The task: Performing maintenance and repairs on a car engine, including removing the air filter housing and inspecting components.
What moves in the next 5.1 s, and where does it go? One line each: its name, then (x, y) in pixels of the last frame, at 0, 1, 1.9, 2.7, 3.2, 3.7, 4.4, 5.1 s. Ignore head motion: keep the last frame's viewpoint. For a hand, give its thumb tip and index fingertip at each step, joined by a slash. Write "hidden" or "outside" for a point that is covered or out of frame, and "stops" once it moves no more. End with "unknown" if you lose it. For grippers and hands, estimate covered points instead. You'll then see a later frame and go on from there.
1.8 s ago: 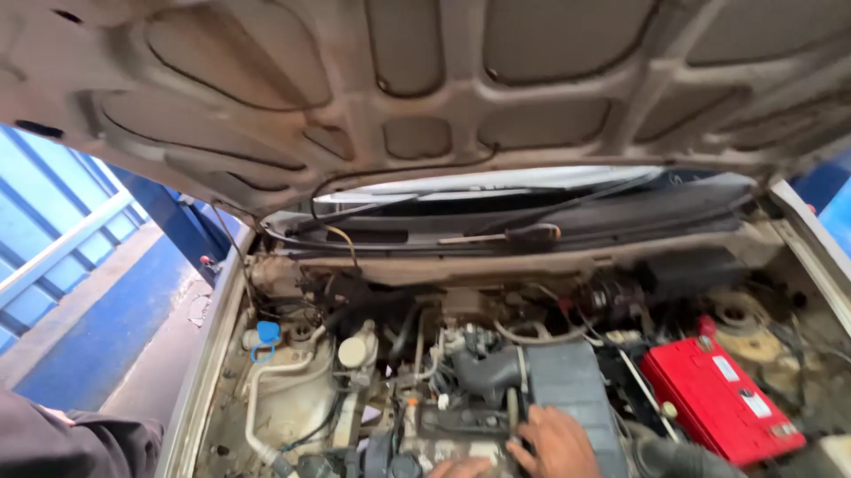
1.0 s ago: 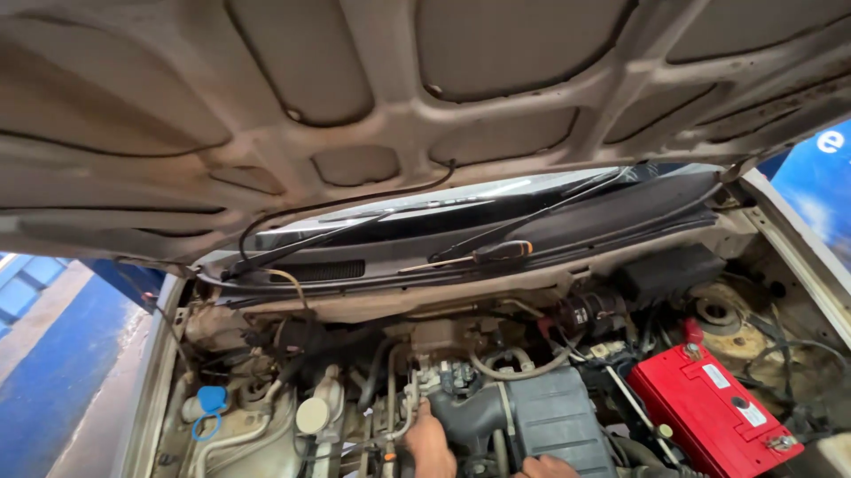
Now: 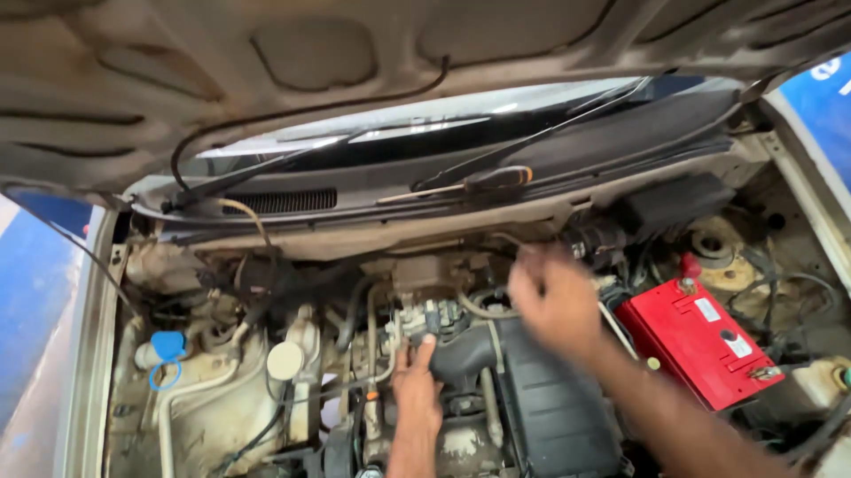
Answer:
black and orange screwdriver: (460, 186) (426, 293) (398, 287) (386, 287) (382, 295) (381, 295) (372, 287) (376, 298)
right hand: (514, 280)/(527, 277) (431, 288)/(440, 258) (369, 284)/(422, 256) (365, 269)/(390, 260) (384, 296)/(366, 279) (372, 279)/(393, 257) (356, 288)/(353, 252) (379, 297)/(366, 286)

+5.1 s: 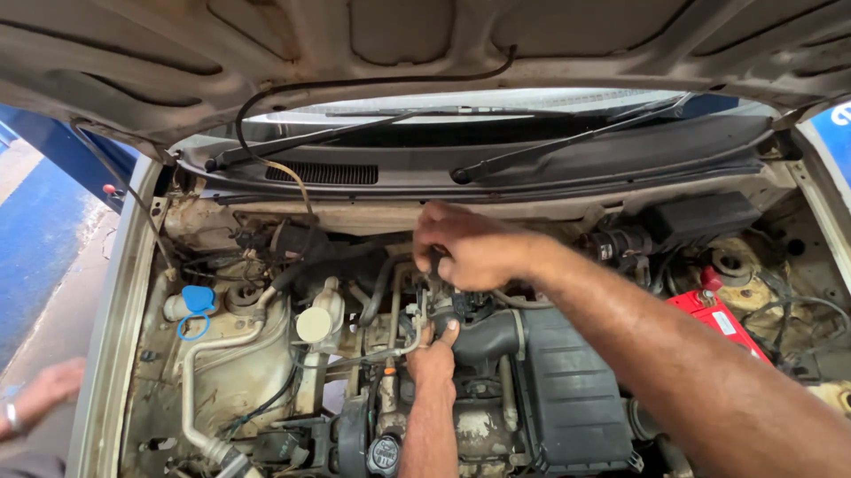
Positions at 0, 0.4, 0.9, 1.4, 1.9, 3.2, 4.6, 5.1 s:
black and orange screwdriver: (433, 272) (437, 272) (437, 272) (438, 267) (445, 262) (420, 175) stops
metal T-handle socket wrench: hidden (78, 452) (78, 452) (78, 452) (78, 452) (78, 452) (78, 452) outside
left hand: (455, 325)/(431, 321) (457, 326)/(435, 321) (457, 329)/(434, 323) (457, 327)/(437, 321) (459, 327)/(431, 324) (455, 337)/(432, 330) (272, 410)/(216, 405) (262, 412)/(231, 383)
right hand: (439, 271)/(426, 260) (445, 278)/(428, 255) (438, 252)/(456, 224) (451, 266)/(436, 239) (449, 248)/(469, 216) (452, 167)/(463, 162) (611, 452)/(601, 438) outside

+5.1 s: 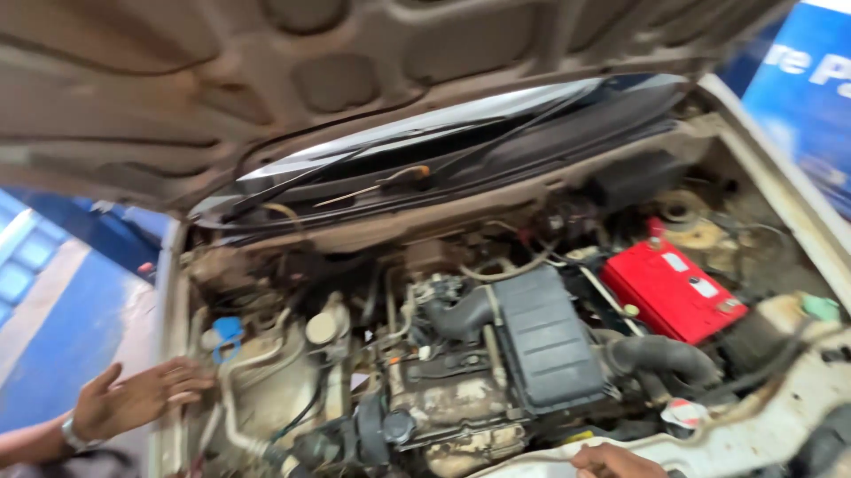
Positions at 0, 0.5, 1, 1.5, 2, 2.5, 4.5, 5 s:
metal T-handle socket wrench: (201, 458) (479, 413) outside outside outside outside outside outside
left hand: (274, 400)/(249, 384) (505, 392)/(523, 391) (528, 457)/(537, 459) outside (530, 477)/outside outside outside outside
right hand: (583, 469)/(584, 455) outside/(555, 471) outside outside outside outside outside outside

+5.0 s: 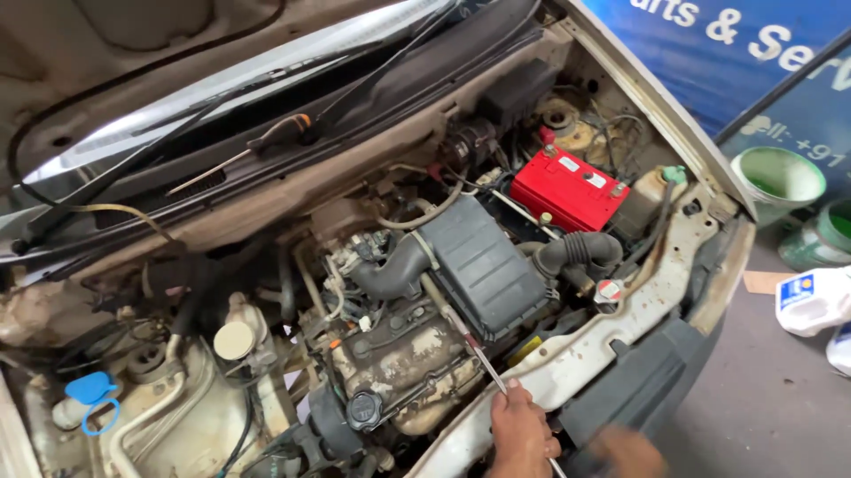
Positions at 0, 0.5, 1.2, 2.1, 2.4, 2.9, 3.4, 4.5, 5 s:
metal T-handle socket wrench: (523, 417) (525, 412) (527, 414) (574, 360) (669, 227) (595, 158) (515, 187) (510, 182) (531, 155)
left hand: (504, 380)/(522, 396) (502, 370)/(519, 384) (500, 367)/(517, 384) (563, 377)/(562, 351) (529, 290)/(523, 271) (515, 250)/(513, 222) (517, 250)/(504, 219) (518, 191)/(496, 128) (524, 163)/(513, 151)
right hand: (577, 456)/(582, 431) (581, 476)/(586, 438) unknown

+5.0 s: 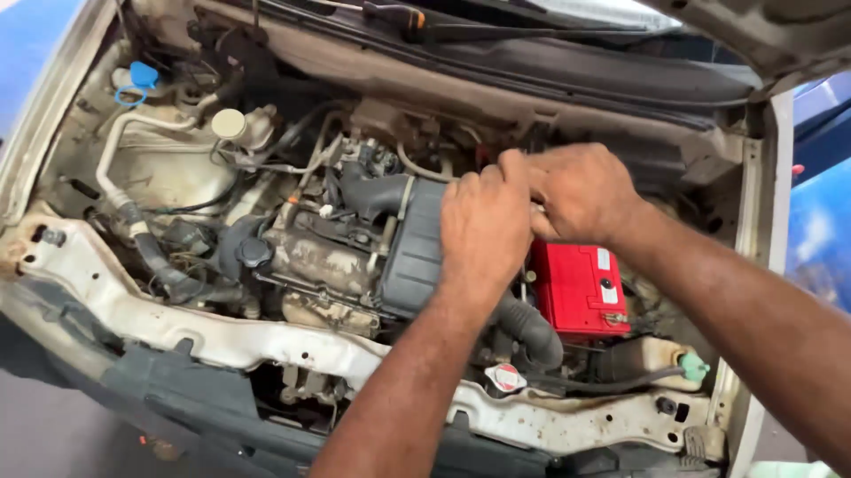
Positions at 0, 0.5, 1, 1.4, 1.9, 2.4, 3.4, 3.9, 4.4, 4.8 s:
metal T-handle socket wrench: (529, 207) (569, 227) (526, 239) (506, 258) (525, 243) (537, 241) (509, 256) (517, 250) (524, 262) (427, 303)
left hand: (515, 206)/(507, 183) (526, 275)/(506, 197) (519, 276)/(518, 247) (509, 277)/(514, 265) (522, 268)/(519, 262) (534, 252)/(540, 244) (561, 248)/(524, 240) (559, 238)/(556, 240) (566, 236)/(560, 239) (461, 269)/(466, 272)
right hand: (514, 220)/(520, 197) (574, 178)/(567, 167) (536, 186)/(525, 206) (509, 210)/(507, 181) (551, 210)/(524, 217) (543, 246)/(543, 224) (484, 286)/(486, 275) (481, 284)/(487, 269) (483, 278)/(487, 274) (494, 288)/(491, 283)

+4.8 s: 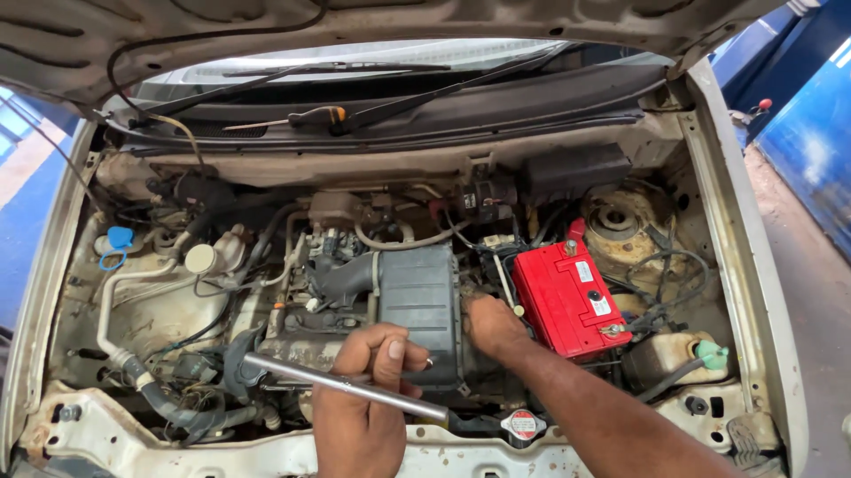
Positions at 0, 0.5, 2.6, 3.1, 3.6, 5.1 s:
metal T-handle socket wrench: (372, 382) (364, 406) hidden hidden hidden hidden
left hand: (396, 339)/(407, 337) (389, 365)/(402, 358) outside outside outside outside
right hand: (472, 320)/(470, 314) (465, 322)/(468, 311) (633, 338)/(615, 321) (613, 333)/(616, 315) (610, 338)/(604, 323) (633, 326)/(611, 319)

